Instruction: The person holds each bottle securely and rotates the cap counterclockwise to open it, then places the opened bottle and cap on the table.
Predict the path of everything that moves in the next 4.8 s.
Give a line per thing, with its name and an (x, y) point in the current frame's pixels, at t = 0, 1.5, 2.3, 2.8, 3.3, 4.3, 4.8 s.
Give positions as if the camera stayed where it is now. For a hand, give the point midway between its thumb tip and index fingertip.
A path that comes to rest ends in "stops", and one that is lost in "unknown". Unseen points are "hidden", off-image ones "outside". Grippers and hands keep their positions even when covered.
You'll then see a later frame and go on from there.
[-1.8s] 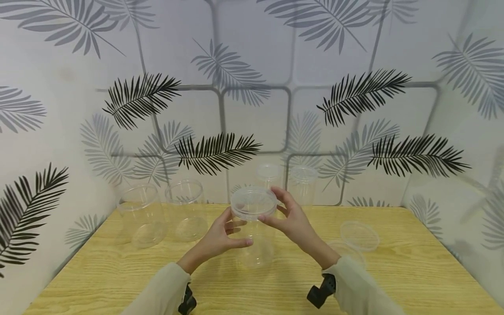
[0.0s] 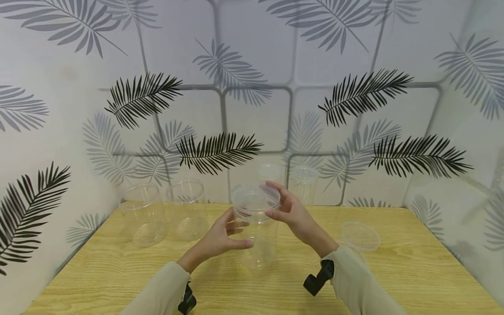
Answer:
wide clear plastic jar: (255, 236) (233, 207) stops
wide translucent lid: (257, 198) (302, 212) (304, 238) (303, 248) (301, 252) stops
left hand: (252, 217) (232, 198) (230, 200) (229, 199) (229, 198) (229, 186) (237, 179)
right hand: (266, 193) (304, 202) (297, 228) (293, 236) (291, 244) (288, 211) (288, 184)

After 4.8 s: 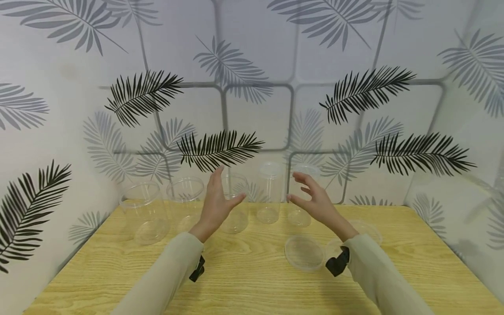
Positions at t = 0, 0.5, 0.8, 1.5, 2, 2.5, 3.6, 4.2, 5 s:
narrow clear plastic jar: (269, 196) (269, 196) (269, 196) (269, 196) (269, 196) (269, 195) (269, 200) (270, 214) (269, 220)
small translucent lid: (271, 168) (271, 168) (271, 168) (271, 168) (271, 168) (271, 168) (272, 170) (274, 181) (274, 187)
left hand: (238, 177) (253, 179) (262, 183) (265, 188) (265, 186) (265, 186) (266, 190) (267, 198) (268, 204)
right hand: (289, 182) (285, 168) (281, 166) (279, 167) (278, 168) (277, 168) (279, 172) (279, 178) (278, 183)

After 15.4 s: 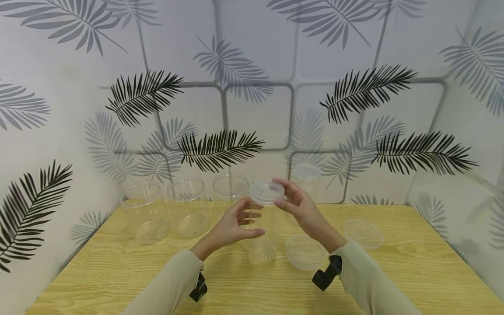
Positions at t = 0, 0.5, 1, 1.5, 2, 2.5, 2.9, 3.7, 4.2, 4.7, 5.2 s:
narrow clear plastic jar: (264, 227) (264, 229) (263, 226) (260, 217) (266, 207) (271, 202) stops
small translucent lid: (267, 192) (269, 191) (283, 183) (304, 190) (313, 217) (320, 244) (323, 264) (329, 282) (328, 287) stops
left hand: (262, 211) (263, 213) (260, 212) (259, 205) (265, 196) (269, 192) (270, 193) (270, 194) (270, 193) (269, 192) (267, 183)
right hand: (273, 187) (274, 185) (283, 180) (302, 187) (310, 208) (316, 231) (316, 251) (318, 273) (316, 281) (315, 278) (310, 241)

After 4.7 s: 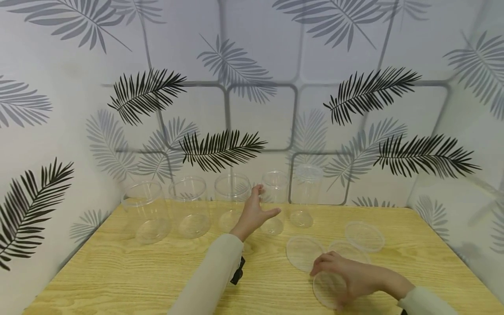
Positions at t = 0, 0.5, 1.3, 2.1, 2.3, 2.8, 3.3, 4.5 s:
left hand: (271, 193) (269, 184) (280, 172) (305, 190) stops
right hand: (317, 279) (312, 242) (321, 183) (321, 169) (320, 170) stops

